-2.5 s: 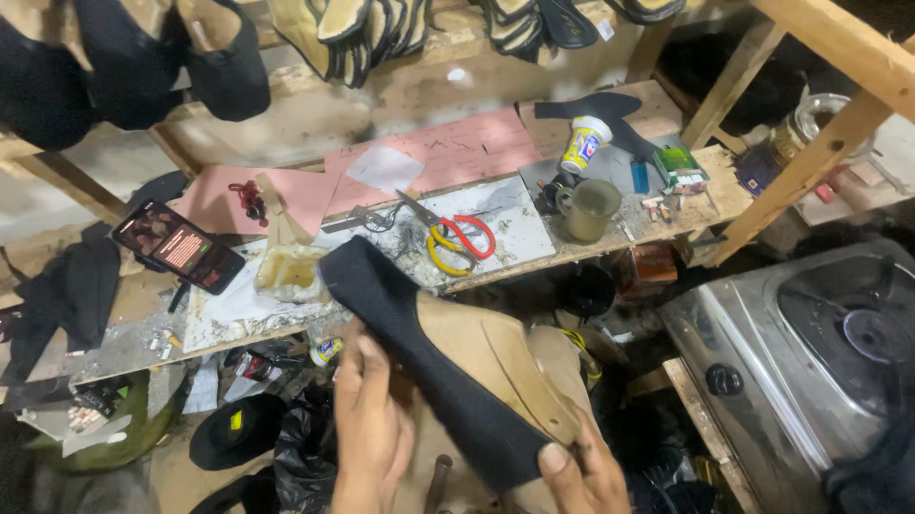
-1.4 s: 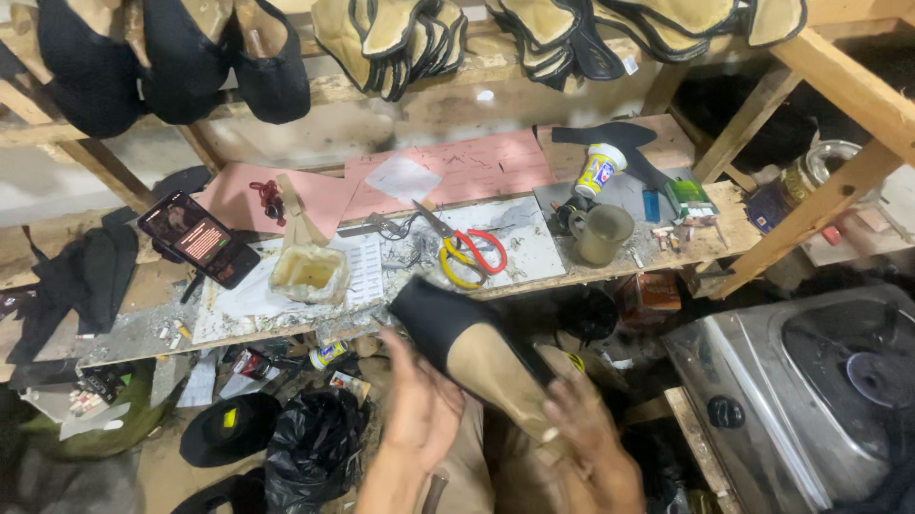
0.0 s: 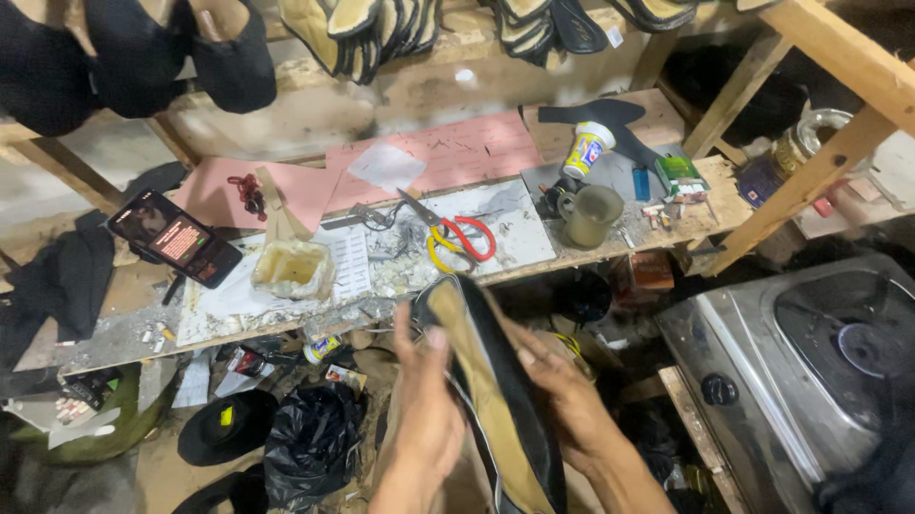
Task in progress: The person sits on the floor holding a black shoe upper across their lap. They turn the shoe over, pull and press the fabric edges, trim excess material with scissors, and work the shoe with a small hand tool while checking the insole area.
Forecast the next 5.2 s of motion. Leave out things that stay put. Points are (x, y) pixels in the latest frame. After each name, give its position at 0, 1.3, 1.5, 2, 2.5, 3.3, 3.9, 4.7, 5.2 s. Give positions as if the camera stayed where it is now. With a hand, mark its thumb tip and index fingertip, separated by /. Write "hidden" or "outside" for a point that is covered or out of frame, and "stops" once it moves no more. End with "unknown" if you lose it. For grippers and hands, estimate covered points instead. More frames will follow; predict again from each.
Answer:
black shoe upper on a wooden last: (486, 397) (422, 407) (411, 406) (424, 409) (435, 418) (429, 398) (416, 393) stops
metal lasting pliers: hidden hidden hidden hidden hidden hidden (458, 389) (441, 374) (449, 357)
left hand: (429, 332)/(410, 305) (427, 412)/(419, 353) (418, 406)/(420, 352) (433, 415)/(435, 365) (446, 417)/(447, 361) (427, 398)/(408, 353) (424, 406)/(408, 348) (417, 397)/(421, 336) (422, 396)/(415, 336)
right hand: (525, 354)/(500, 326) (463, 345)/(453, 337) (470, 363)/(453, 348) (465, 371)/(451, 337) (471, 396)/(453, 378) (458, 507)/(447, 498) (461, 414)/(466, 392) (452, 388)/(449, 374) (466, 375)/(464, 369)

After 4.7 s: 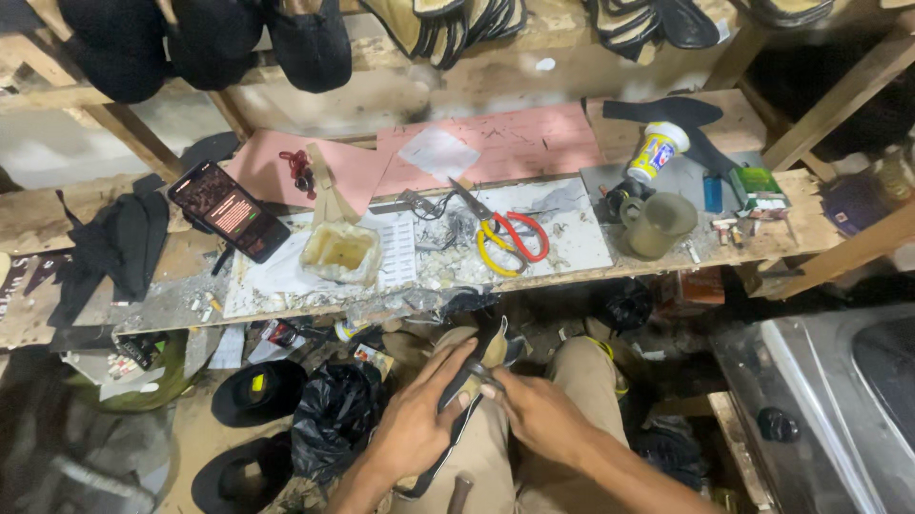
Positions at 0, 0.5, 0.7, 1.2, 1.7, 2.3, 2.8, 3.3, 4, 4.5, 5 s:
black shoe upper on a wooden last: (457, 400) (458, 403) (445, 405) (456, 406) (449, 416) (487, 391) (487, 372) (484, 372) (490, 387) (536, 396) (536, 361)
metal lasting pliers: (486, 378) (493, 360) (487, 367) (523, 363) (488, 380) hidden hidden hidden hidden hidden hidden
left hand: (463, 401)/(470, 339) (466, 400)/(463, 337) (459, 380)/(460, 334) (457, 364)/(451, 346) (456, 389)/(459, 346) (444, 352)/(460, 318) (432, 343)/(450, 328) (437, 336)/(475, 336) (383, 336)/(466, 305) (479, 378)/(571, 389) (497, 375)/(545, 356)
right hand: (497, 394)/(493, 379) (511, 381)/(508, 374) (490, 381)/(494, 378) (536, 397)/(540, 387) (497, 391)/(501, 379) (515, 455)/(514, 418) (508, 456)/(545, 404) (501, 479)/(531, 406) (579, 442)/(579, 389) (601, 402)/(589, 351) (537, 453)/(588, 372)

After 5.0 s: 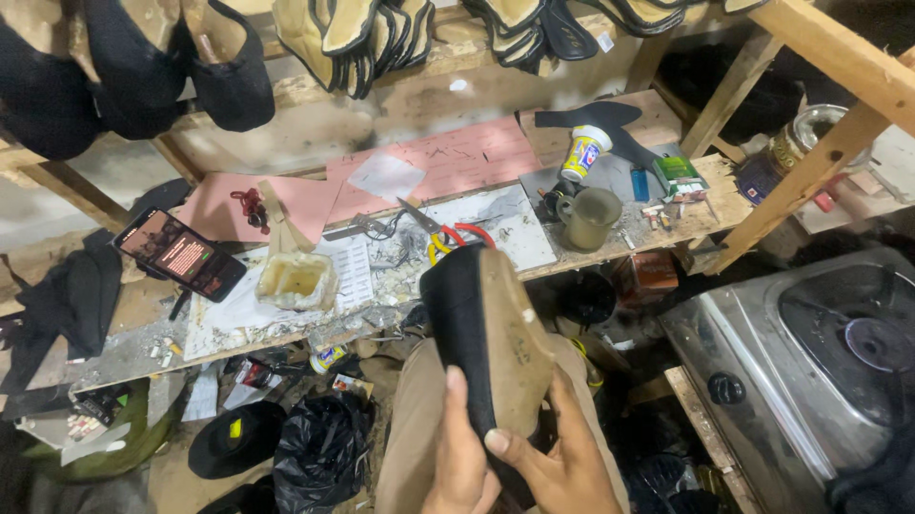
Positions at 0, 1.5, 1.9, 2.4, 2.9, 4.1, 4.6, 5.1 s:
black shoe upper on a wooden last: (486, 357) (490, 408) (530, 391) (544, 420) (513, 387) (493, 378) (523, 383) (601, 422)
left hand: (450, 375)/(497, 352) (503, 396)/(475, 333) (501, 425)/(495, 323) (547, 440)/(509, 342) (466, 434)/(391, 348) (456, 363)/(462, 352) (430, 342)/(437, 345) (509, 399)/(552, 402)
right hand: (494, 442)/(535, 360) (563, 381)/(557, 328) (542, 430)/(604, 351) (543, 389)/(557, 331) (564, 432)/(561, 407) (533, 431)/(532, 367) (603, 438)/(599, 391) (669, 403)/(641, 378)

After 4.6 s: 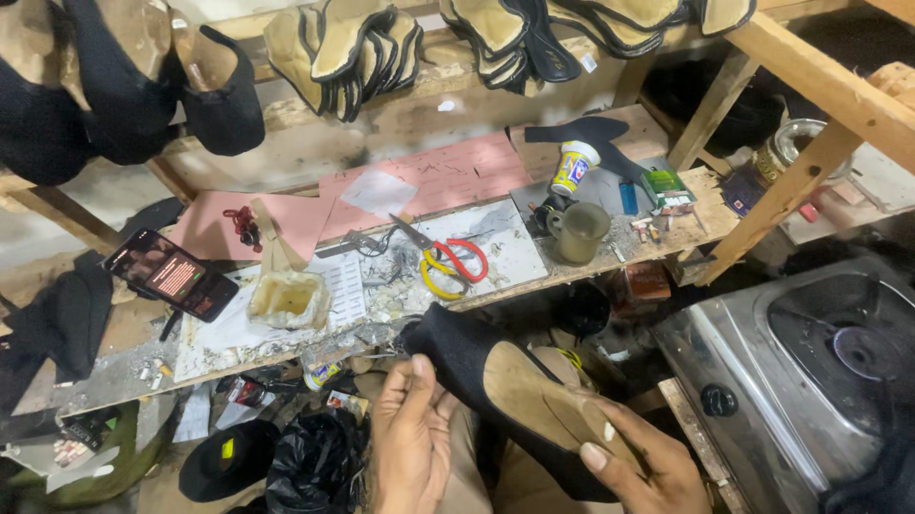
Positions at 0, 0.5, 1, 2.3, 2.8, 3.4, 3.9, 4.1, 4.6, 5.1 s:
black shoe upper on a wooden last: (515, 400) (592, 438) (557, 391) (505, 347) (505, 358) (433, 395) (426, 408) (414, 414) stops
left hand: (421, 361)/(427, 363) (501, 416)/(544, 419) (515, 408)/(513, 369) (476, 349)/(494, 345) (455, 351)/(479, 339) (450, 416)/(408, 345) (452, 422)/(406, 341) (437, 432)/(396, 345) (431, 433)/(390, 355) (439, 432)/(397, 348)
right hand: (596, 454)/(591, 406) (659, 418)/(629, 393) (599, 342)/(588, 284) (532, 454)/(574, 385) (508, 455)/(558, 367) (467, 401)/(466, 389) (488, 400)/(476, 389) (464, 395)/(458, 396) (460, 401)/(464, 397) (455, 404)/(460, 403)

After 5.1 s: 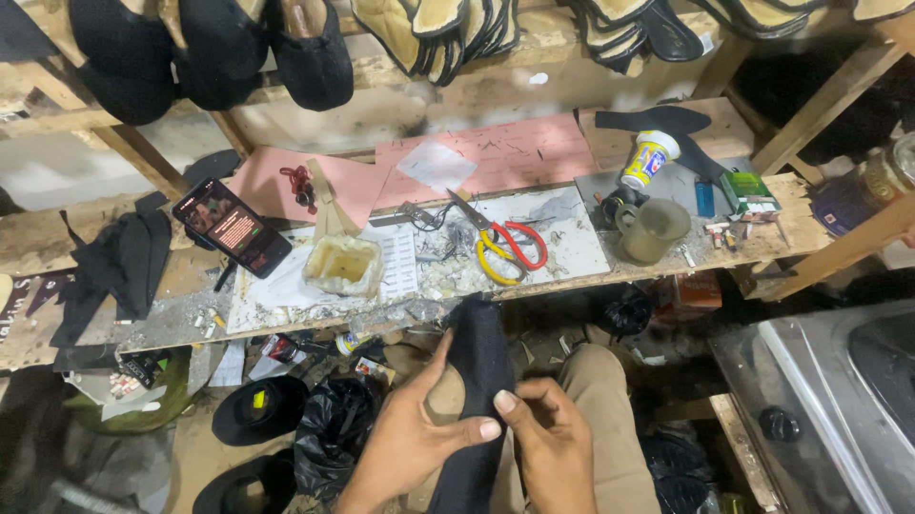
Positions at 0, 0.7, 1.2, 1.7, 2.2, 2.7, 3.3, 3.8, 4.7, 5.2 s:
black shoe upper on a wooden last: (469, 403) (488, 399) (494, 397) (498, 399) (510, 403) (462, 402) (441, 424) (447, 424) (477, 425) (471, 426)
cobbler's hammer: hidden hidden hidden hidden hidden hidden outside (524, 491) (681, 426) (541, 381)
left hand: (494, 425)/(451, 332) (503, 403)/(465, 327) (510, 420)/(484, 338) (512, 437)/(491, 356) (497, 416)/(493, 351) (436, 361)/(445, 338) (442, 392)/(439, 348) (452, 397)/(450, 353) (496, 395)/(493, 352) (492, 399)/(487, 348)
right hand: (504, 396)/(508, 395) (530, 381)/(529, 375) (544, 380)/(541, 378) (536, 381)/(530, 369) (526, 381)/(512, 342) (485, 374)/(487, 338) outside outside (577, 439)/(585, 408) (543, 416)/(545, 391)

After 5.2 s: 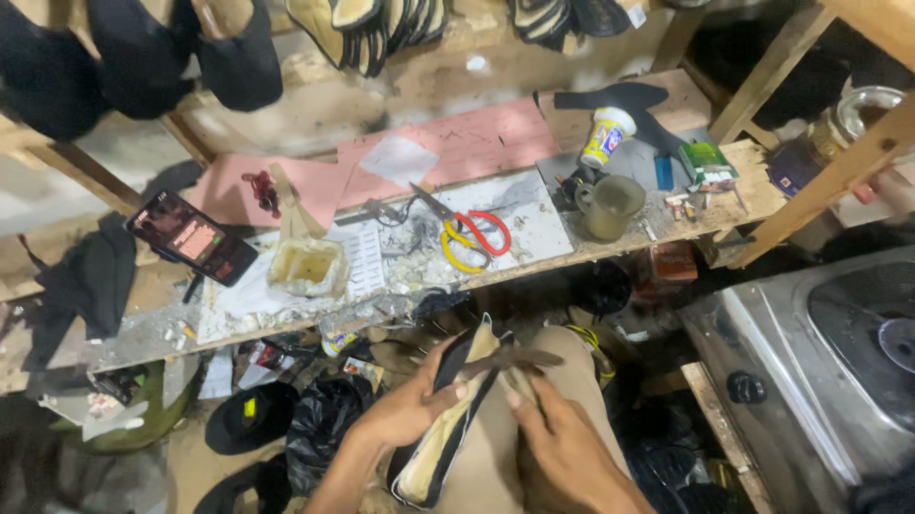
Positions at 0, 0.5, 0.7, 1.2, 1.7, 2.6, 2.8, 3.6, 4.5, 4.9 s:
black shoe upper on a wooden last: (446, 414) (439, 402) (433, 390) (465, 379) (460, 364) (499, 378) (485, 350) (497, 327) (619, 404) (604, 348)
cobbler's hammer: (510, 364) (485, 462) hidden hidden hidden hidden hidden hidden hidden hidden
left hand: (465, 386)/(459, 337) (439, 351)/(445, 331) (409, 341)/(424, 321) (421, 350)/(443, 356) (425, 337)/(453, 342) (451, 371)/(514, 370) (431, 351)/(504, 339) (466, 355)/(454, 297) (534, 352)/(517, 306) (523, 355)/(531, 321)
right hand: (512, 399)/(515, 374) (503, 477)/(497, 441) (486, 478)/(480, 443) (494, 448)/(517, 406) (513, 446)/(526, 389) (535, 380)/(541, 322) (538, 392)/(535, 340) (526, 406)/(549, 335) (657, 483)/(640, 419) (595, 401)/(620, 368)

